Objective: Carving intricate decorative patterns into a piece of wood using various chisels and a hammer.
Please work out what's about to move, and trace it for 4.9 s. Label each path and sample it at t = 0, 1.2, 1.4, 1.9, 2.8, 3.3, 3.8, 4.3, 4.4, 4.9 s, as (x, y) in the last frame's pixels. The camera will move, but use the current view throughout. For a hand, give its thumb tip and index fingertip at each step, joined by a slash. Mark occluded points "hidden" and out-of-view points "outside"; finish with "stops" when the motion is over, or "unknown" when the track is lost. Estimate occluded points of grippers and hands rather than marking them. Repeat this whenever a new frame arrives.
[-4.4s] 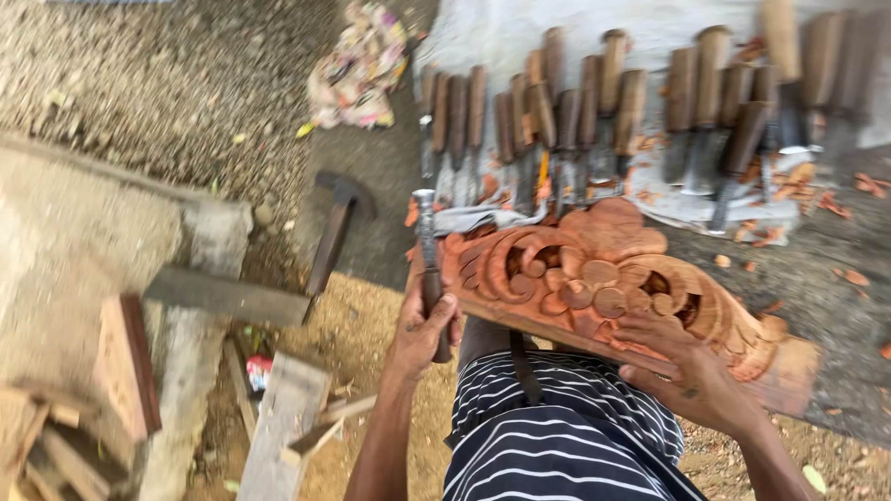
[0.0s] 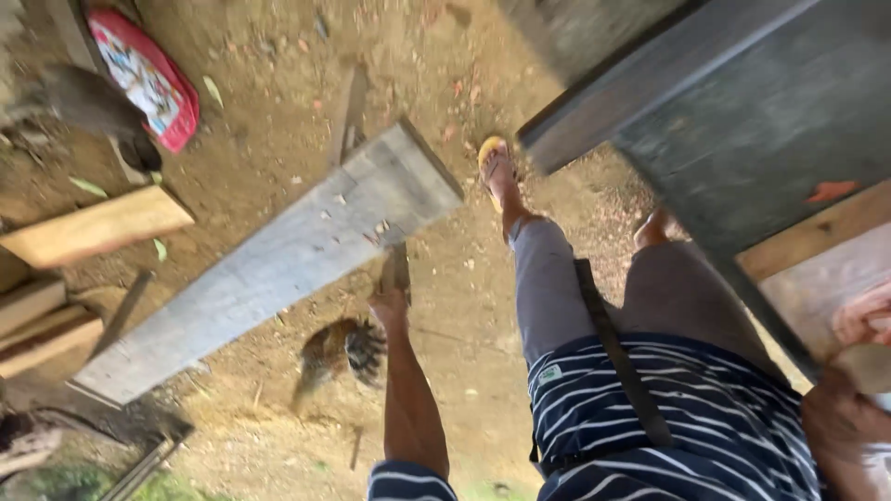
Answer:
wide chisel with dark wooden handle: hidden (879, 358) (878, 368) outside outside outside (786, 475) (781, 462) stops
long gray wooden bench: (276, 264) (260, 274) stops
left hand: (399, 287)/(386, 277) (601, 362)/(593, 353) (635, 422)/(624, 419) outside outside/(608, 466) outside outside/(745, 467) outside/(729, 463) outside/(732, 465) outside/(736, 471)
right hand: (873, 356)/(873, 345) (870, 395)/outside (869, 402)/outside (877, 420)/outside outside/(800, 485) outside outside/(797, 457) outside/(808, 452) outside/(810, 452) outside/(815, 454)

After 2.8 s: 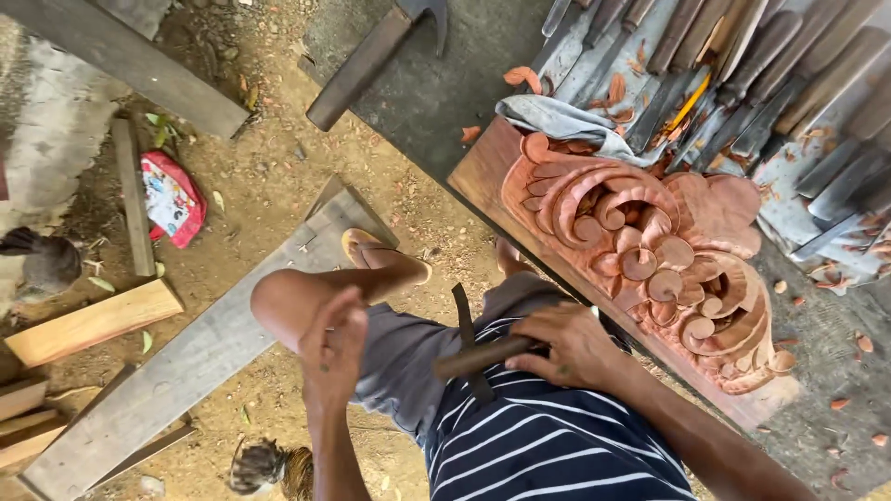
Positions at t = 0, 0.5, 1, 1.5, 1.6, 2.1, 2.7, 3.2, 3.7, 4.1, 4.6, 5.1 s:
wide chisel with dark wooden handle: (518, 342) (483, 327) (473, 292) (473, 288) (474, 287) (475, 287) (474, 290) (473, 290) (470, 283) (469, 286) (466, 283) (469, 258)
left hand: (372, 319)/(364, 296) (477, 376)/(476, 331) (472, 322)/(461, 302) (468, 322)/(459, 308) (467, 319)/(458, 306) (470, 321)/(460, 309) (468, 325)/(459, 312) (465, 326)/(459, 313) (458, 324)/(446, 299) (451, 342)/(436, 356) (418, 337)/(420, 352) (428, 280)/(418, 277)
right hand: (512, 362)/(516, 327) (487, 362)/(488, 318) (489, 323)/(475, 277) (492, 318)/(477, 271) (493, 318)/(477, 270) (496, 322)/(481, 271) (497, 322)/(479, 272) (492, 320)/(481, 267) (486, 319)/(483, 265) (484, 316)/(481, 265) (475, 315)/(477, 268) (472, 301)/(479, 252)

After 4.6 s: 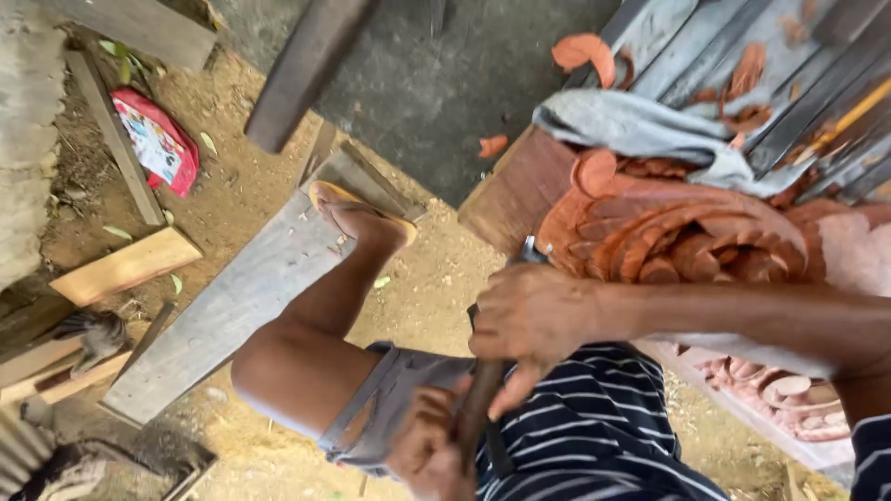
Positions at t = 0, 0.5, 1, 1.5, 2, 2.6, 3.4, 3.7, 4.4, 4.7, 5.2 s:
wide chisel with dark wooden handle: (491, 362) (496, 343) (509, 368) (515, 367) (498, 361) (485, 345) (485, 333) (506, 361) (507, 355) (508, 361) (495, 354)
left hand: (430, 451)/(435, 440) (440, 401)/(427, 378) (505, 426)/(489, 385) (506, 421)/(494, 393) (483, 408)/(477, 379) (458, 391)/(452, 357) (452, 402)/(443, 374) (500, 423)/(483, 379) (496, 425)/(479, 390) (499, 436)/(481, 403) (483, 419)/(468, 387)
right hand: (503, 426)/(506, 348) (499, 398)/(509, 324) (541, 430)/(519, 351) (542, 429)/(523, 349) (511, 421)/(509, 342) (489, 398)/(497, 329) (494, 392)/(501, 326) (536, 425)/(517, 346) (527, 412)/(511, 333) (527, 415)/(508, 337) (504, 407)/(496, 333)

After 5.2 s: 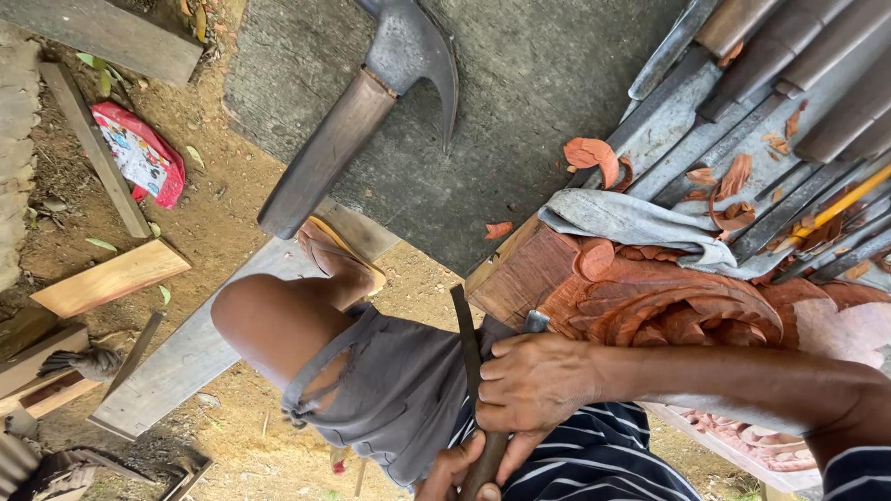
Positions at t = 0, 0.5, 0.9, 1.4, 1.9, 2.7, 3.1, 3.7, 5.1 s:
wide chisel with dark wooden handle: (503, 419) (488, 409) (482, 411) (489, 407) (512, 432) (500, 409) (482, 402) (477, 408) (511, 422)
left hand: (492, 477)/(476, 443) (464, 459)/(462, 420) (432, 491)/(422, 471) (464, 478)/(447, 443) (506, 480)/(491, 444) (485, 453)/(479, 427) (454, 444)/(450, 414) outside/(398, 493) (494, 475)/(491, 443)
right hand: (515, 482)/(505, 409) (489, 466)/(501, 399) (489, 463)/(504, 392) (498, 465)/(507, 397) (540, 486)/(516, 411) (505, 470)/(502, 401) (482, 451)/(492, 384) (482, 458)/(499, 389) (541, 477)/(516, 406)

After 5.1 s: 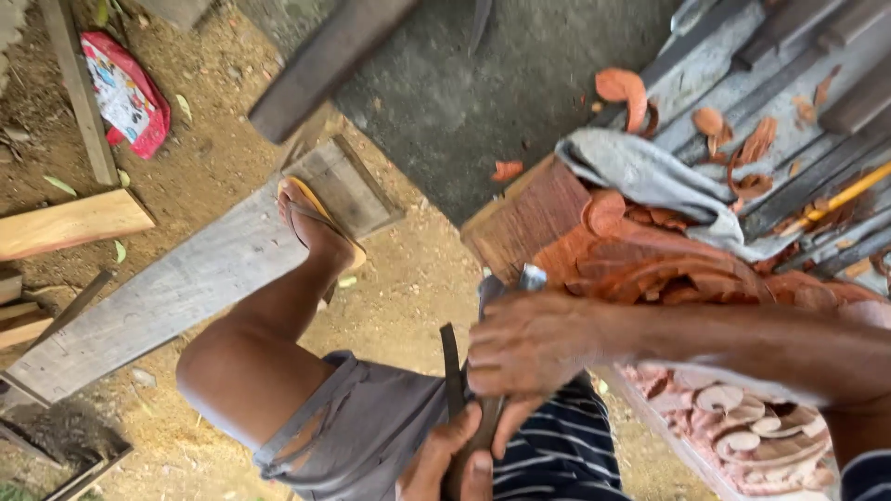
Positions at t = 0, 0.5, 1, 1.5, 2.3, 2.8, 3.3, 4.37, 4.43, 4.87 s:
wide chisel with dark wooden handle: (494, 390) (482, 378) (475, 365) (473, 360) (467, 404) (488, 421) (482, 408) (483, 408) (484, 405) (478, 396)
claw hammer with wooden handle: (356, 31) (356, 31) (356, 31) (356, 31) (356, 31) (386, 17) (323, 370) (441, 491) (431, 481) outside
left hand: (469, 445)/(469, 412) (449, 427)/(450, 404) (436, 403)/(442, 380) (371, 447)/(381, 432) (365, 387)/(371, 394) (406, 84)/outside (349, 389)/(321, 347) (469, 494)/(471, 491) outside (482, 463)/(455, 457)
right hand: (521, 452)/(502, 373) (492, 444)/(493, 360) (465, 418)/(491, 345) (475, 422)/(497, 349) (469, 453)/(491, 376) (503, 494)/(475, 430) (492, 469)/(489, 391) (500, 466)/(499, 393) (498, 463)/(499, 390) (491, 448)/(501, 378)

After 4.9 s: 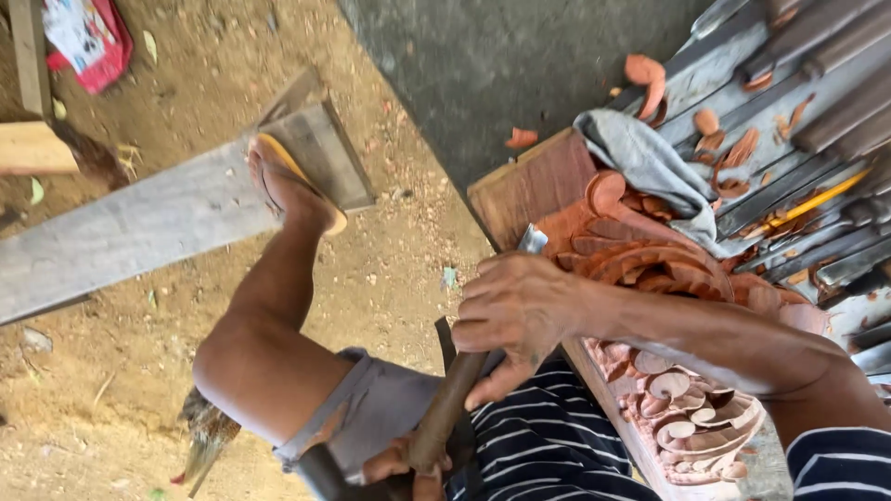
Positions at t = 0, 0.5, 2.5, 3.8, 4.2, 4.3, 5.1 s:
wide chisel with dark wooden handle: (472, 356) (464, 356) (456, 303) (459, 304) (463, 311) (468, 305) (472, 305)
claw hammer with wooden handle: (355, 483) hidden hidden (297, 464) (311, 466) (386, 434) (393, 428)
right hand: (480, 406)/(495, 342) (466, 397)/(483, 332) (444, 352)/(469, 292) (444, 353)/(465, 294) (448, 353)/(477, 295) (452, 351)/(479, 292) (459, 353)/(487, 291)

